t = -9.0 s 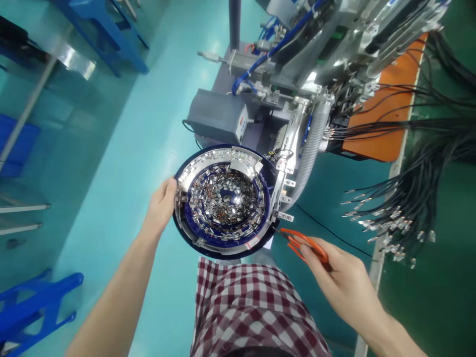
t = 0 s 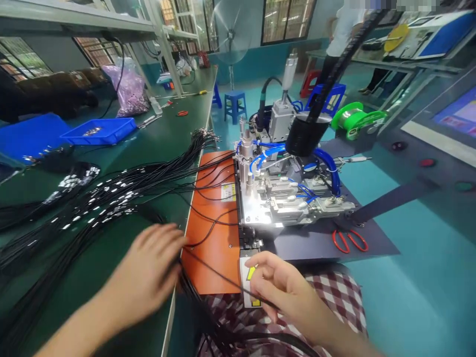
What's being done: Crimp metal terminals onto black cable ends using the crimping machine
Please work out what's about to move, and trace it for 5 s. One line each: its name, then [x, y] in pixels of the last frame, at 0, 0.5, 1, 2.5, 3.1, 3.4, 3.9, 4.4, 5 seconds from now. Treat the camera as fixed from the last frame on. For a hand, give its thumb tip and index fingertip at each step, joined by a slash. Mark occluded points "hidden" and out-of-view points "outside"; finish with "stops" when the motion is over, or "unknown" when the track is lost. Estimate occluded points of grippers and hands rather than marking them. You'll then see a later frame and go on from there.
black cable with stripped end: [223, 279] [263, 268] [269, 257] [268, 255] [268, 251] [271, 260] [266, 260] stops
left hand: [183, 260]/[194, 241] [256, 276]/[260, 279] [268, 259]/[271, 253] [276, 250]/[272, 250] [275, 250]/[269, 253] [276, 261]/[271, 262] [271, 255]/[266, 263] stops
right hand: [247, 276]/[244, 269] [272, 267]/[278, 270] [284, 253]/[280, 264] [270, 254]/[275, 265] [273, 245]/[273, 255] [272, 248]/[275, 257] [270, 262]/[274, 269] [273, 255]/[275, 261] [270, 254]/[272, 260]

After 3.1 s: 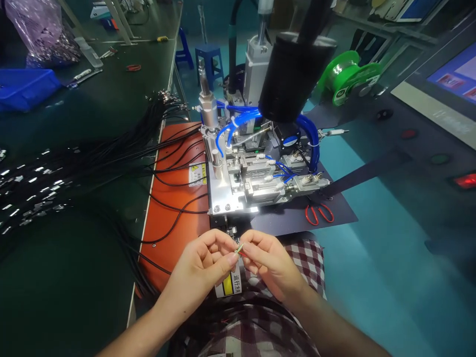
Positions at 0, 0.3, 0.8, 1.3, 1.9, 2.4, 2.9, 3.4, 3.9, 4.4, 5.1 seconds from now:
black cable with stripped end: [236, 252] [239, 261] [234, 259] stops
left hand: [243, 252]/[237, 253] [245, 262]/[241, 262] [240, 253]/[235, 262] stops
right hand: [242, 243]/[242, 253] [241, 248]/[244, 257] [239, 261]/[244, 268] [242, 253]/[245, 258] stops

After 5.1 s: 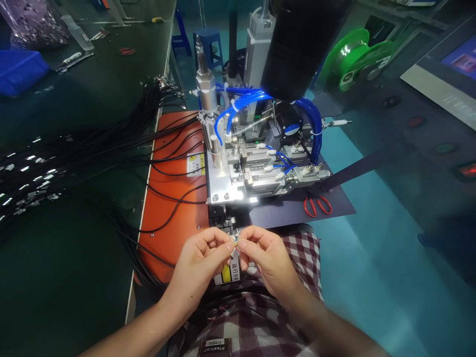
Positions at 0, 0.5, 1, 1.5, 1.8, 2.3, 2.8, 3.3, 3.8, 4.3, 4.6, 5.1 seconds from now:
black cable with stripped end: [234, 245] [233, 244] [230, 221] [231, 219] stops
left hand: [238, 241]/[232, 251] [239, 244]/[235, 254] [216, 229]/[230, 222] stops
right hand: [238, 240]/[241, 247] [236, 240]/[241, 248] [237, 215]/[241, 223] [235, 215]/[239, 223] [235, 215]/[239, 223] [234, 215]/[239, 226] [235, 216]/[240, 227] [234, 216]/[239, 225] [235, 215]/[239, 223] [237, 215]/[239, 225] [239, 214]/[240, 224] [236, 218]/[239, 222]

